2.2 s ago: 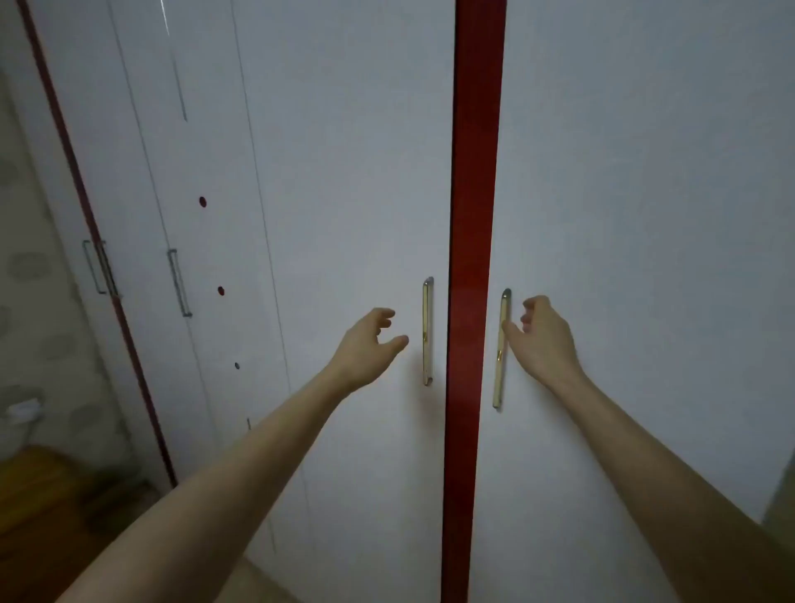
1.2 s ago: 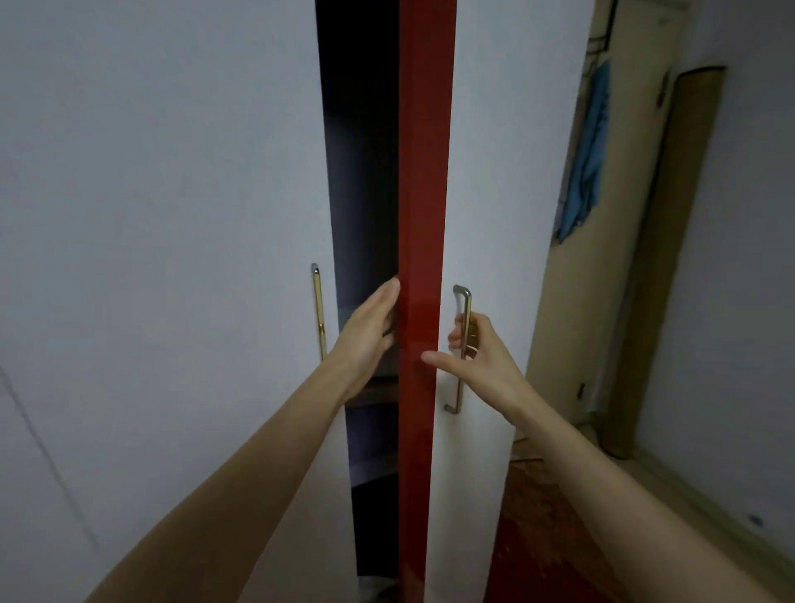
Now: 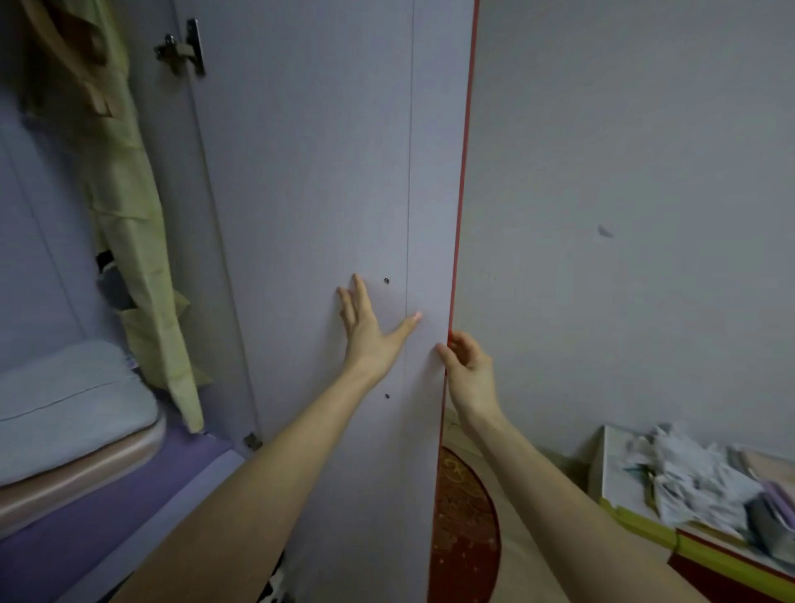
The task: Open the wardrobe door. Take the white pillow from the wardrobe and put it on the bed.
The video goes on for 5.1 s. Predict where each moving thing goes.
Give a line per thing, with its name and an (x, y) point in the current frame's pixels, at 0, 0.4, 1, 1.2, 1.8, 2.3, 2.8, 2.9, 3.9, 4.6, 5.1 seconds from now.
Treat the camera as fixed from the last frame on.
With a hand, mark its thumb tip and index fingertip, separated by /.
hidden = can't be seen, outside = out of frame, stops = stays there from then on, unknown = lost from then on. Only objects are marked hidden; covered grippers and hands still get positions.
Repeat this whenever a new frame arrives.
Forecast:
left hand: (419, 313)/(350, 275) (374, 311)/(355, 288) outside outside outside unknown
right hand: (439, 346)/(435, 335) (450, 335)/(462, 314) outside outside outside unknown

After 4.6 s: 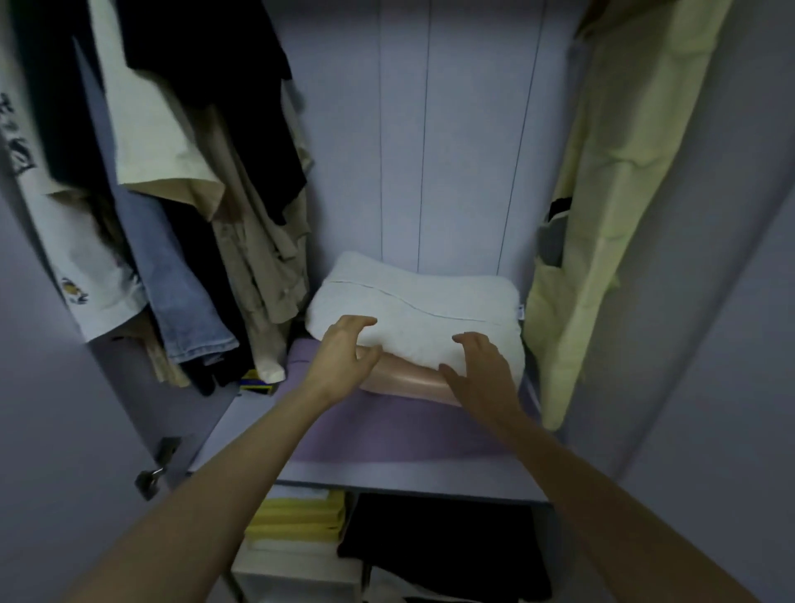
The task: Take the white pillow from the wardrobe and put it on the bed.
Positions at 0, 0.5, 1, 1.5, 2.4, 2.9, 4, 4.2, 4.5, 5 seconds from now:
white quilted pillow: (416, 311) (416, 311) (416, 311) (423, 272) (233, 529) hidden hidden hidden hidden hidden
left hand: (379, 347)/(374, 319) (384, 348)/(382, 313) (371, 340)/(381, 306) (397, 236)/(386, 244) (159, 514)/(59, 593) unknown
right hand: (442, 366)/(455, 340) (424, 361)/(441, 325) (443, 356)/(442, 331) (459, 249)/(460, 238) (219, 427)/(230, 446) unknown

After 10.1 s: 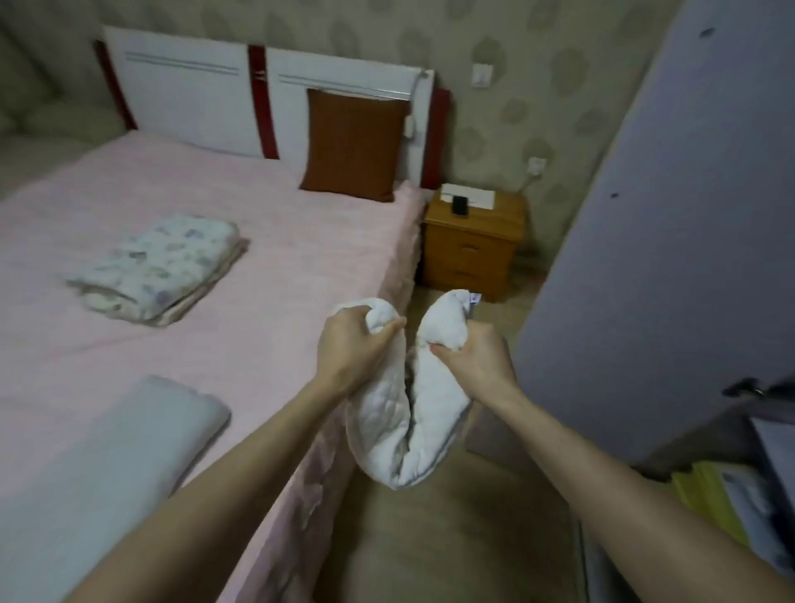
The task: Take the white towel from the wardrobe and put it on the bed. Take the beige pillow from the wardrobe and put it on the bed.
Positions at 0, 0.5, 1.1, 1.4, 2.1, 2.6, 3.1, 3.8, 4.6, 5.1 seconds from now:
white quilted towel: (407, 398) (140, 405) (45, 467) (89, 492) (61, 516) stops
left hand: (398, 315)/(391, 333) (19, 367)/(30, 390) outside (7, 577)/outside (194, 320)/(187, 321) (481, 353)/(483, 343) outside outside outside outside
right hand: (432, 345)/(447, 348) (132, 329)/(156, 303) (65, 382)/(89, 374) (146, 421)/(171, 408) (254, 305)/(261, 314) (525, 398)/(519, 408) outside outside outside outside

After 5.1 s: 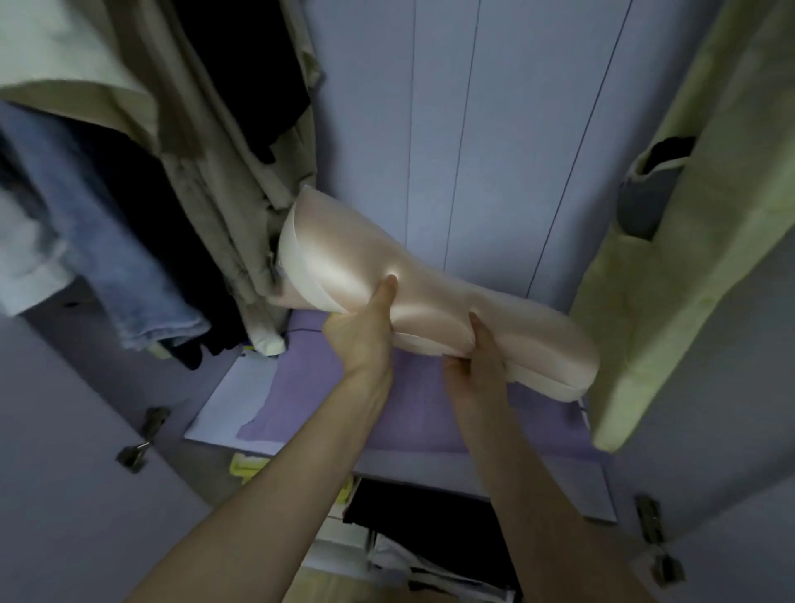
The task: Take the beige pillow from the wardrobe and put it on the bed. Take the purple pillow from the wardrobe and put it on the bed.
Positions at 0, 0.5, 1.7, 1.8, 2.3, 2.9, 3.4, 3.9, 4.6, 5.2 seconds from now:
beige satin contour pillow: (429, 305) outside hidden hidden hidden hidden hidden hidden hidden hidden
left hand: (393, 279)/(375, 286) (119, 514)/(82, 551) unknown
right hand: (470, 317)/(466, 307) (310, 495)/(349, 466) unknown

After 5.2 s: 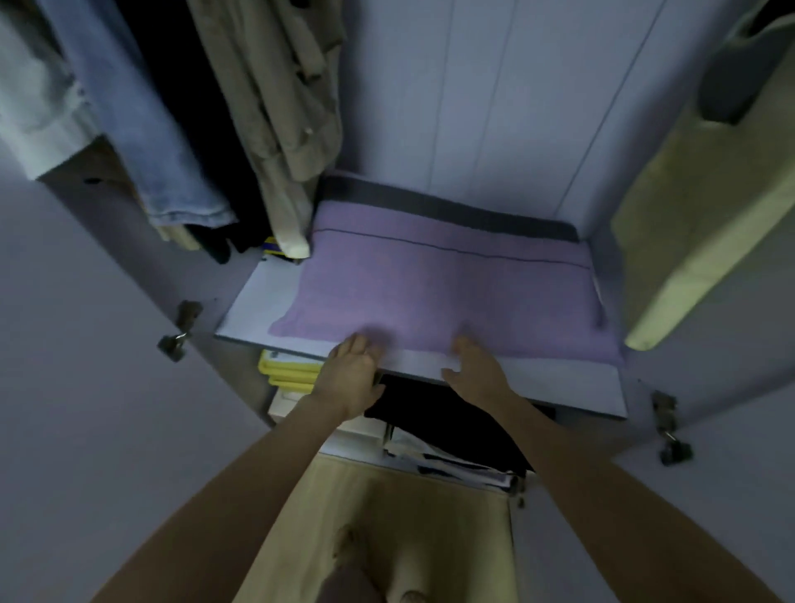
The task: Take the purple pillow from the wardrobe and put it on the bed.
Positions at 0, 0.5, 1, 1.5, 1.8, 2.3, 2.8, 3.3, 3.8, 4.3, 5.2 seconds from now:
purple pillow with gray stripe: (447, 280) (447, 280) (443, 262) (448, 239) (464, 222) (472, 293) (498, 248) outside hidden hidden hidden
left hand: (385, 382)/(380, 345) (411, 349)/(420, 293) (404, 330)/(416, 276) (408, 253)/(427, 227) (431, 200)/(448, 167) (416, 272)/(405, 161) (358, 204)/(352, 117) unknown
right hand: (442, 369)/(452, 349) (465, 350)/(468, 298) (478, 312)/(473, 295) (495, 281)/(503, 241) (506, 230)/(521, 204) (540, 227)/(528, 213) (632, 172)/(607, 124) (135, 521)/(168, 430) unknown

